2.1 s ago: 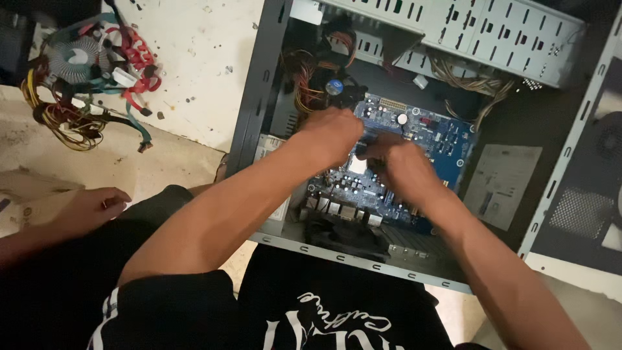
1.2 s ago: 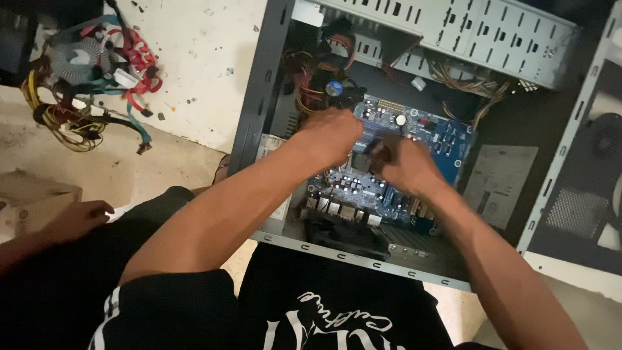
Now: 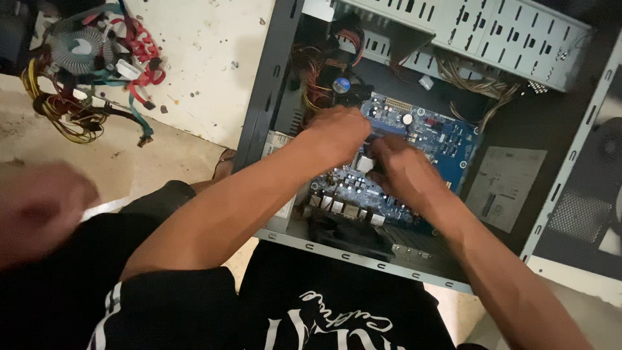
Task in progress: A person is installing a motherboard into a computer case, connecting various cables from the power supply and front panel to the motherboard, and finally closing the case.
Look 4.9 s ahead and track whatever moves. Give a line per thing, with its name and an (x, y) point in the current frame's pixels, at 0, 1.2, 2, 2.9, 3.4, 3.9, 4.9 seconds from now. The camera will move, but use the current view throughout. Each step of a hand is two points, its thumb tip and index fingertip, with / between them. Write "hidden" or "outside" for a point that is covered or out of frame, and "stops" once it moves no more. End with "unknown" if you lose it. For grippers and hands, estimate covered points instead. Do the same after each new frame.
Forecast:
left hand: (347, 140)/(352, 138) (345, 141)/(350, 143) (351, 140)/(352, 140) (373, 173)/(373, 164) (343, 116)/(367, 105) (345, 162)/(367, 151) (333, 113)/(361, 103)
right hand: (373, 175)/(372, 155) (372, 158)/(367, 154) (359, 176)/(360, 164) (407, 162)/(401, 146) (452, 132)/(454, 123) (456, 131)/(458, 123) (451, 136)/(450, 127)

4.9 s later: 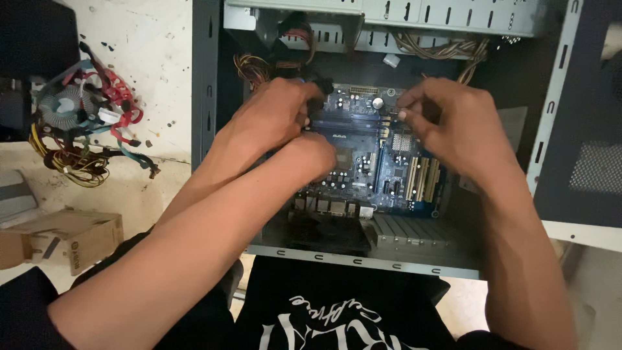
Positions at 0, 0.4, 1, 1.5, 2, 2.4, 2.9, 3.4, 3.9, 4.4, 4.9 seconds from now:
small square silver CPU chip: hidden hidden (263, 263) (267, 251) (272, 238) (276, 226) (374, 142) (354, 133) hidden hidden hidden
left hand: (291, 117)/(320, 101) (291, 121)/(318, 101) (291, 120)/(314, 112) (297, 123)/(324, 104) (312, 125)/(317, 114) (269, 190)/(277, 173) (176, 203)/(172, 143) (350, 134)/(343, 125) (357, 122)/(356, 133) (355, 126)/(358, 136) (352, 132)/(355, 142)
right hand: (407, 117)/(404, 108) (405, 117)/(402, 109) (413, 124)/(408, 115) (404, 128)/(395, 120) (386, 142)/(373, 125) (223, 297)/(230, 245) (361, 160)/(355, 137) (340, 143)/(342, 137) (348, 151)/(342, 146) (353, 154)/(352, 147) (361, 152)/(354, 138)

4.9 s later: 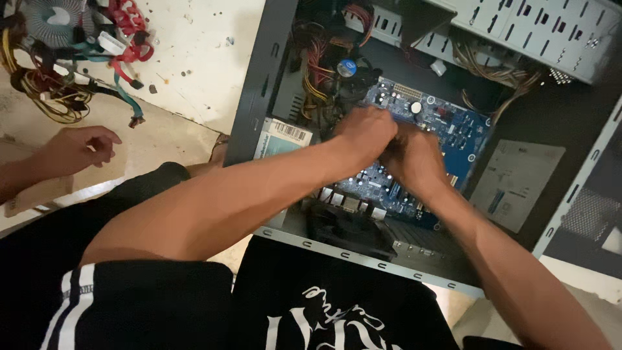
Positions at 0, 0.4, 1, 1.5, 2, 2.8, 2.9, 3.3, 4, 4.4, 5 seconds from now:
left hand: (381, 129)/(379, 140) (379, 126)/(379, 139) (385, 133)/(380, 146) (384, 131)/(382, 144) (381, 126)/(381, 140) (382, 130)/(377, 134) (382, 119)/(381, 128) (376, 128)/(378, 130) (379, 120)/(379, 125) (380, 117)/(378, 125) (373, 124)/(372, 134)
right hand: (389, 152)/(384, 136) (387, 155)/(388, 145) (383, 153)/(388, 144) (382, 155)/(387, 144) (389, 157)/(394, 151) (385, 146)/(384, 151) (386, 150)/(386, 148) (377, 163)/(379, 156) (373, 173)/(375, 140) (370, 166)/(370, 144) (375, 166)/(382, 154)

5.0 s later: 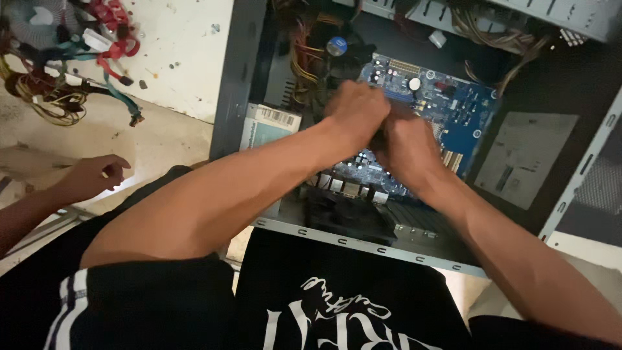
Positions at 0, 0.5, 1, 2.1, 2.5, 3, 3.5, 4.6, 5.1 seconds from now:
left hand: (370, 106)/(371, 116) (371, 115)/(370, 127) (362, 110)/(365, 122) (349, 118)/(362, 118) (353, 121)/(365, 127) (356, 112)/(366, 117) (361, 116)/(362, 123) (369, 132)/(382, 133) (351, 121)/(355, 128)
right hand: (375, 150)/(381, 137) (389, 136)/(388, 129) (433, 110)/(442, 105) (453, 94)/(473, 103) (446, 99)/(466, 105) (447, 100)/(459, 105) (452, 101)/(457, 92) (448, 112)/(444, 104) (399, 134)/(400, 129)

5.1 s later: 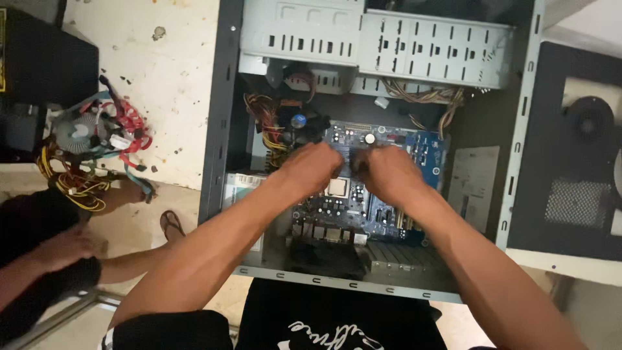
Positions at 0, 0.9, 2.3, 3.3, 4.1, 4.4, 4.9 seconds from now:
left hand: (322, 174)/(328, 179) (334, 167)/(337, 173) (332, 183)/(338, 180) (344, 197)/(337, 188) (324, 204)/(325, 196) (325, 212)/(323, 199) (321, 208)/(318, 193)
right hand: (361, 179)/(364, 175) (370, 176)/(368, 173) (355, 172)/(357, 168) (349, 172)/(350, 171) (349, 173)/(346, 171) (346, 179)/(348, 177) (333, 169)/(328, 169)

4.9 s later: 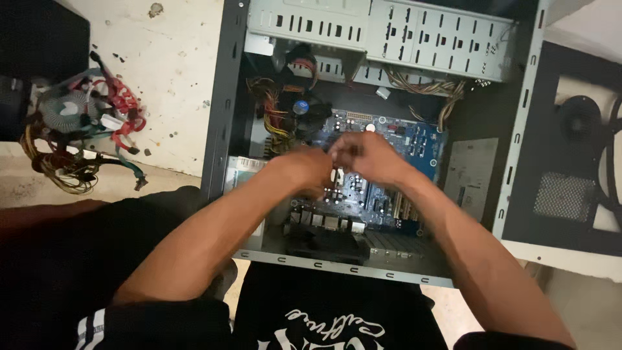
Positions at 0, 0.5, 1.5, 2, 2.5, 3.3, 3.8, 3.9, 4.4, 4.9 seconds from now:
left hand: (319, 197)/(316, 183) (322, 200)/(321, 195) (339, 167)/(345, 163) (336, 178)/(345, 174) (324, 218)/(338, 187) (328, 215)/(344, 185) (342, 204)/(334, 189) (331, 183)/(327, 176) (328, 180)/(331, 183) (316, 174)/(313, 172)
right hand: (335, 157)/(329, 157) (346, 175)/(341, 164) (360, 160)/(355, 158) (358, 164)/(356, 161) (352, 162)/(349, 161) (348, 157)/(343, 157) (350, 164)/(354, 155) (359, 159)/(350, 155) (357, 163)/(354, 166) (336, 158)/(328, 162)

